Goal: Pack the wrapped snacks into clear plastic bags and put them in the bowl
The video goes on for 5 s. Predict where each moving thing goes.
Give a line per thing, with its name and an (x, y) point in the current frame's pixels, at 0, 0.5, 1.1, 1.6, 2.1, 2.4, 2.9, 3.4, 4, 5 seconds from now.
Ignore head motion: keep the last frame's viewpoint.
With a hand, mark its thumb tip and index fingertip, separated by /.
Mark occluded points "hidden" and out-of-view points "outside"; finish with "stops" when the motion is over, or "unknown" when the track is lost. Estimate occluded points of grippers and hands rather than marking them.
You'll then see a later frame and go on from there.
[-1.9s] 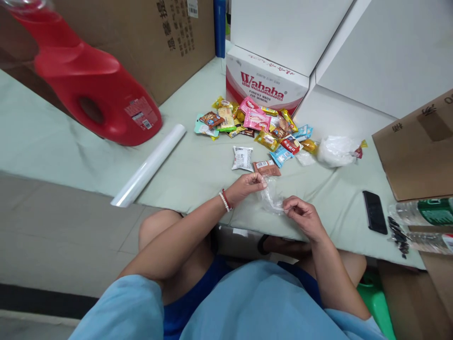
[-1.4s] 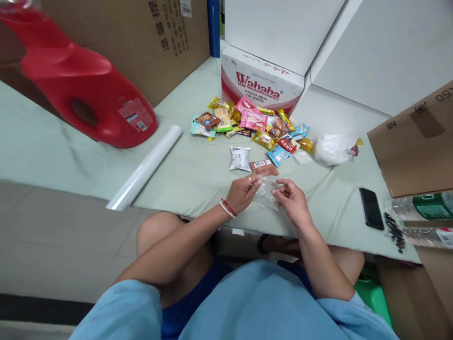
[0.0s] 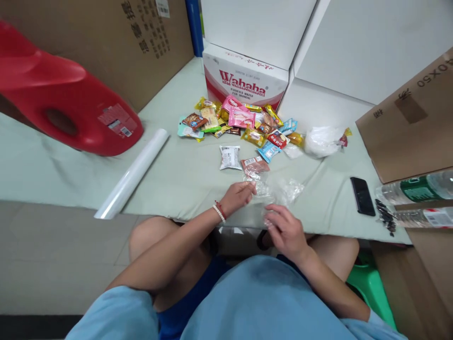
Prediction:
clear plastic bag: (273, 192) (263, 204) (256, 194) (259, 188) (260, 192) (263, 196) (269, 205) (265, 201) (265, 207) (277, 195)
left hand: (256, 180)/(254, 194) (251, 184)/(251, 186) (246, 187)/(245, 186) (229, 175)/(228, 178) (231, 178)/(226, 182) (235, 179)/(230, 182) (250, 200)/(254, 191) (250, 197)/(254, 186) (247, 221)/(254, 192) (264, 198)/(267, 188)
right hand: (269, 223)/(262, 220) (293, 199)/(292, 184) (274, 196)/(273, 180) (292, 193)/(294, 192) (301, 190)/(303, 192) (300, 190)/(298, 193) (294, 197)/(295, 199) (259, 226)/(258, 214) (267, 243)/(256, 237) (267, 219)/(261, 205)

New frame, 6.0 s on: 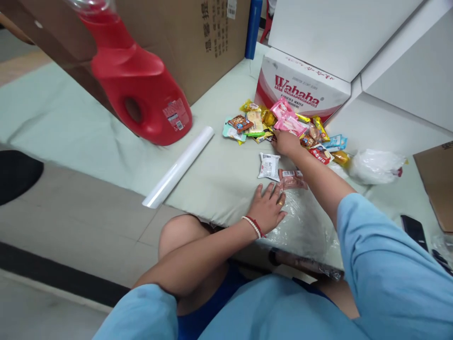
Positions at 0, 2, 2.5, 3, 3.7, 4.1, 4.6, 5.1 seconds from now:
clear plastic bag: (301, 225) (309, 227) (306, 234) (300, 232) (297, 234) (297, 233) (297, 228) (293, 221)
dark brown snack packet: hidden hidden (325, 192) (299, 218) (297, 217) (294, 218) (303, 221) (303, 221)
pink snack packet: (290, 126) (286, 138) stops
left hand: (287, 213)/(285, 195) (285, 213)/(285, 196) (282, 212)/(283, 194) (277, 210)/(277, 192) (275, 211)/(275, 193) (275, 211)/(275, 193) (273, 207)/(276, 192) (257, 203)/(261, 199)

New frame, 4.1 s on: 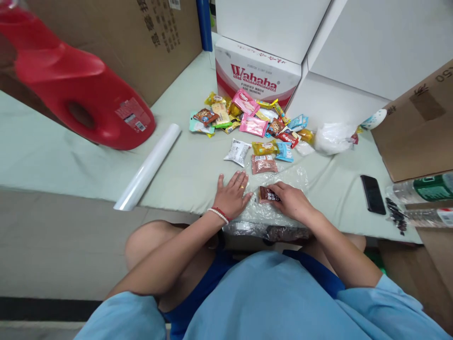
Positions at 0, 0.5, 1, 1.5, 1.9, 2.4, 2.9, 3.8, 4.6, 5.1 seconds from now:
clear plastic bag: (273, 207) (268, 201) (264, 196) (263, 190) (268, 186) (256, 189) (274, 194) (280, 202) (289, 200) (368, 157)
dark brown snack packet: (269, 195) (276, 195) (276, 195) (276, 195) (276, 195) (268, 191) (275, 193) (284, 202) (291, 201) (368, 157)
left hand: (251, 192)/(250, 176) (248, 188)/(249, 174) (233, 188)/(238, 184) (244, 188)/(243, 192) (249, 180)/(239, 165) (245, 182)/(245, 180) (265, 187)/(268, 186) (280, 199)/(268, 190) (294, 222)/(303, 209) (256, 199)/(257, 195)
right hand: (266, 201)/(265, 188) (283, 238)/(282, 210) (296, 187)/(294, 189) (289, 187)/(287, 188) (277, 170)/(281, 155) (272, 197)/(264, 196) (272, 207)/(260, 205) (299, 207)/(298, 206) (299, 208)/(293, 199) (371, 157)/(376, 157)

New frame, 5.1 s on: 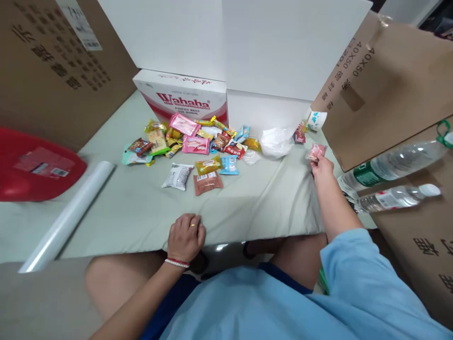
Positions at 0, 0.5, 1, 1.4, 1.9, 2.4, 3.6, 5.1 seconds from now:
clear plastic bag: (316, 153) (305, 135) (304, 140) stops
dark brown snack packet: (316, 153) (306, 135) (304, 140) stops
clear plastic bag: (251, 158) (251, 158) (250, 157) (226, 215) (226, 220) (226, 229) (225, 227) (228, 226)
left hand: (199, 224)/(200, 219) (200, 225)/(202, 218) (200, 226)/(203, 220) (212, 220)/(213, 222) (205, 224)/(207, 221) (213, 221)/(218, 230) (213, 235)/(210, 238) (199, 241)/(199, 239)
right hand: (316, 153)/(320, 153) (311, 134)/(312, 129) (252, 164)/(250, 160) (224, 220)/(230, 220) (233, 218)/(242, 216) (218, 238)/(224, 236) (220, 230)/(227, 226) (239, 225)/(241, 221)

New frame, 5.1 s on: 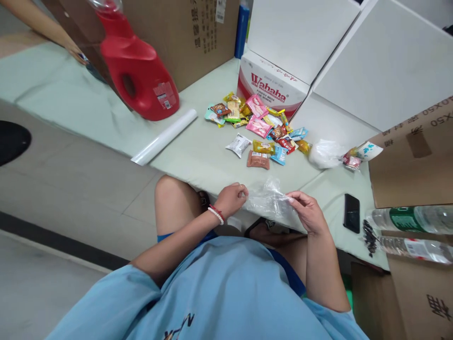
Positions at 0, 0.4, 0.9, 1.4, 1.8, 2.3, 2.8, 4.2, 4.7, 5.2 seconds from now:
clear plastic bag: (269, 199) (267, 199) (266, 197) (265, 195) (264, 188) (271, 191) (274, 192) (260, 194) (273, 198) (269, 198)
left hand: (246, 198)/(247, 197) (250, 185)/(243, 184) (242, 176)/(238, 175) (234, 168)/(228, 161) (234, 169)/(230, 161) (250, 166)/(245, 163) (254, 172)/(246, 173) (236, 160)/(229, 160) (255, 186)/(256, 174) (254, 189)/(256, 176)
right hand: (290, 199)/(288, 199) (291, 200)/(290, 201) (298, 199)/(298, 199) (297, 180)/(298, 181) (291, 174)/(293, 176) (296, 180)/(298, 182) (302, 180)/(302, 182) (294, 176)/(295, 181) (300, 183)/(300, 187) (273, 151)/(282, 149)

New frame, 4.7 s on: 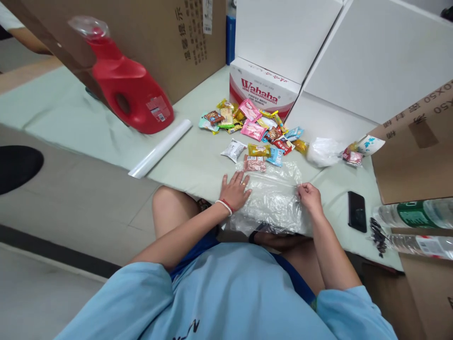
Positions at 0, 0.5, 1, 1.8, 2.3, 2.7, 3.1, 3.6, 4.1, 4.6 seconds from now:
clear plastic bag: (272, 201) (268, 201) (270, 201) (272, 206) (270, 206) (264, 206) (264, 204) (262, 204) (266, 200) (263, 198)
light blue snack packet: (275, 156) (276, 151) (311, 153) (267, 190) (267, 190) (267, 190) (267, 188) (262, 192) stops
yellow snack packet: (258, 150) (258, 150) (298, 173) (306, 181) (296, 161) (280, 162) stops
left hand: (252, 190)/(253, 178) (252, 193)/(253, 180) (253, 195)/(253, 179) (245, 190)/(246, 176) (246, 190)/(246, 176) (245, 189)/(245, 173) (246, 189)/(245, 174) (244, 189)/(245, 174) stops
right hand: (298, 184)/(300, 188) (269, 153)/(279, 150) (309, 157)/(318, 150) (301, 180)/(311, 174) (299, 169)/(297, 153) (278, 195)/(273, 187) (273, 200)/(272, 187) (264, 197)/(260, 187) (281, 155)/(278, 150) (267, 146)/(269, 145)

